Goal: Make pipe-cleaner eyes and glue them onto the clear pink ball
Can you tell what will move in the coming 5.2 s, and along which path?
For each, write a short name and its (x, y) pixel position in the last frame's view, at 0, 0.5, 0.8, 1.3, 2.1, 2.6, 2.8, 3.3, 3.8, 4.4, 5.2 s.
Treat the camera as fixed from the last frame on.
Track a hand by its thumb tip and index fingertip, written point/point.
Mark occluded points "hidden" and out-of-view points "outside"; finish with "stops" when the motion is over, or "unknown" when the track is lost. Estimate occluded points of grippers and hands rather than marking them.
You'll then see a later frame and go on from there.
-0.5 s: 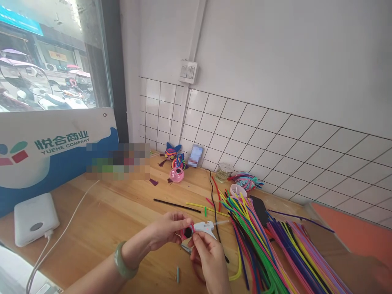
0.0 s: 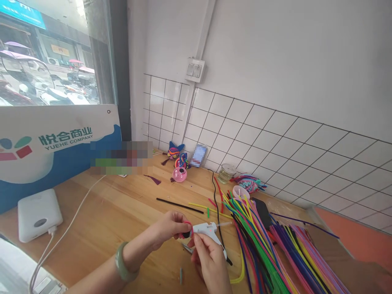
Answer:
black and pink coiled pipe-cleaner eye: (186, 232) (184, 234) (183, 236) (185, 237) (192, 242) (193, 240) (197, 238) (207, 242) (218, 246) (225, 241) (221, 236)
clear pink ball with blue loop: (179, 174) (179, 174) (179, 174) (179, 174) (179, 174) (179, 174) (179, 174) (181, 172) (193, 187) (217, 226) (214, 223)
left hand: (197, 227)/(191, 234) (192, 231)/(186, 235) (192, 233)/(186, 237) (188, 223)/(188, 239) (194, 243)/(188, 245) (198, 236)/(192, 242) (195, 224)/(193, 229) (185, 178)/(177, 168) (193, 196)/(193, 177) (216, 214)/(218, 211) (215, 211)/(216, 209)
right hand: (195, 233)/(188, 243) (189, 234)/(183, 252) (187, 237)/(183, 254) (188, 240)/(185, 256) (202, 237)/(193, 247) (197, 237)/(190, 242) (200, 236)/(194, 240) unknown

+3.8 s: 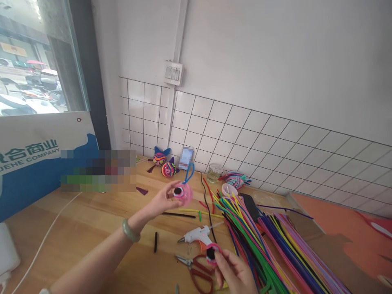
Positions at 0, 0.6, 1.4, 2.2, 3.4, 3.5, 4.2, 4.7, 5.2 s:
black and pink coiled pipe-cleaner eye: (212, 253) (218, 247) (214, 242) (212, 243) (184, 283) (183, 284) (224, 219) (198, 205) (200, 208)
clear pink ball with blue loop: (183, 194) (210, 232) (206, 228) (206, 230) (178, 187) (177, 186) (185, 203) (191, 220) (194, 221)
left hand: (183, 204)/(182, 183) (207, 220)/(209, 215) (206, 216)/(207, 213) (211, 232)/(209, 213) (180, 181)/(180, 178) (179, 180)/(179, 177) (193, 200)/(188, 190) (199, 229)/(202, 207) (197, 204)/(203, 205)
right hand: (216, 251)/(209, 260) (223, 246)/(215, 246) (217, 240)/(213, 242) (215, 241)/(211, 240) (180, 287)/(185, 279) (180, 289)/(184, 279) (227, 217)/(224, 213) (199, 201)/(195, 201) (200, 204)/(195, 203)

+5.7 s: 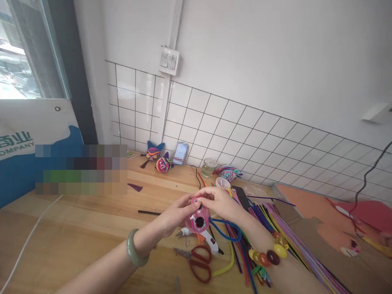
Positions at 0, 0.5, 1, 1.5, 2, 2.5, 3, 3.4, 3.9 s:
black and pink coiled pipe-cleaner eye: (197, 203) (194, 202) (191, 201) (201, 215) (207, 224) (210, 229) (210, 228) (206, 218) (204, 218)
clear pink ball with blue loop: (198, 218) (198, 214) (198, 207) (205, 210) (207, 213) (213, 217) (217, 219) (214, 216) (212, 216)
left hand: (200, 202)/(202, 201) (199, 201)/(200, 201) (192, 200)/(193, 194) (204, 216)/(198, 202) (208, 223)/(198, 201) (214, 229)/(209, 205) (214, 228)/(215, 202) (208, 214)/(213, 202) (207, 216)/(210, 203)
right hand: (197, 200)/(193, 201) (207, 193)/(202, 185) (211, 220)/(210, 207) (208, 226)/(212, 202) (214, 223)/(216, 200) (218, 227)/(223, 205) (216, 233)/(224, 204) (214, 236)/(222, 205) (213, 232)/(221, 205)

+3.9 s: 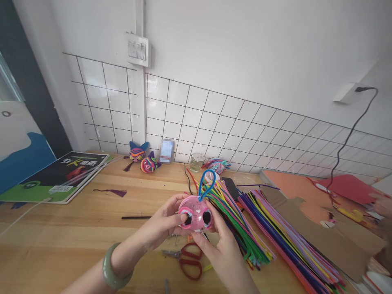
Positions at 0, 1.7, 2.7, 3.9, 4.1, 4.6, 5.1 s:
black and pink coiled pipe-cleaner eye: (186, 218) (171, 203) (179, 212) (180, 217) (181, 218) (181, 215) (180, 211)
clear pink ball with blue loop: (195, 214) (178, 195) (184, 204) (185, 204) (185, 204) (184, 204) (182, 204)
left hand: (188, 216)/(192, 201) (171, 200)/(177, 180) (180, 211)/(182, 187) (180, 215)/(183, 188) (182, 218)/(184, 189) (182, 210)/(182, 189) (180, 204)/(180, 191)
right hand: (196, 230)/(204, 201) (232, 225)/(234, 192) (187, 213)/(198, 191) (188, 221)/(202, 194) (190, 221)/(203, 194) (188, 220)/(200, 193) (184, 217)/(197, 191)

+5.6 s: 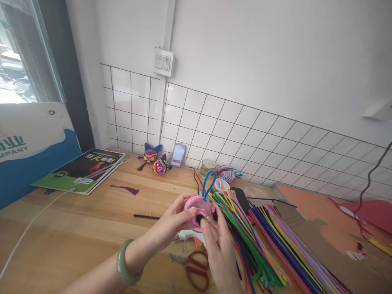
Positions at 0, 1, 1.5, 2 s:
black and pink coiled pipe-cleaner eye: (199, 218) (189, 204) (181, 195) (176, 189)
clear pink ball with blue loop: (199, 212) (190, 200) (181, 191) (177, 186)
left hand: (196, 209)/(200, 201) (189, 199)/(190, 189) (180, 190)/(181, 179) (174, 185)/(177, 174)
right hand: (204, 220)/(212, 202) (220, 235)/(217, 231) (204, 237)/(203, 242) (204, 236)/(201, 234)

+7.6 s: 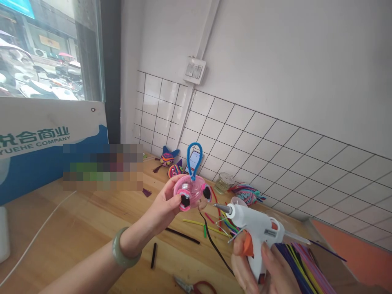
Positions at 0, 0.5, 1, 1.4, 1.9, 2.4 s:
black and pink coiled pipe-cleaner eye: (184, 200) (182, 194) (181, 189) (186, 196) (205, 225) (208, 226)
clear pink ball with blue loop: (191, 192) (187, 189) (184, 186) (188, 190) (207, 217) (208, 220)
white hot glue gun: hidden (220, 229) (187, 247) (190, 249) (193, 250) (193, 250)
left hand: (181, 195)/(188, 179) (180, 189)/(184, 175) (179, 185)/(183, 174) (183, 191)/(187, 178) (204, 218)/(205, 200) (207, 220)/(205, 200)

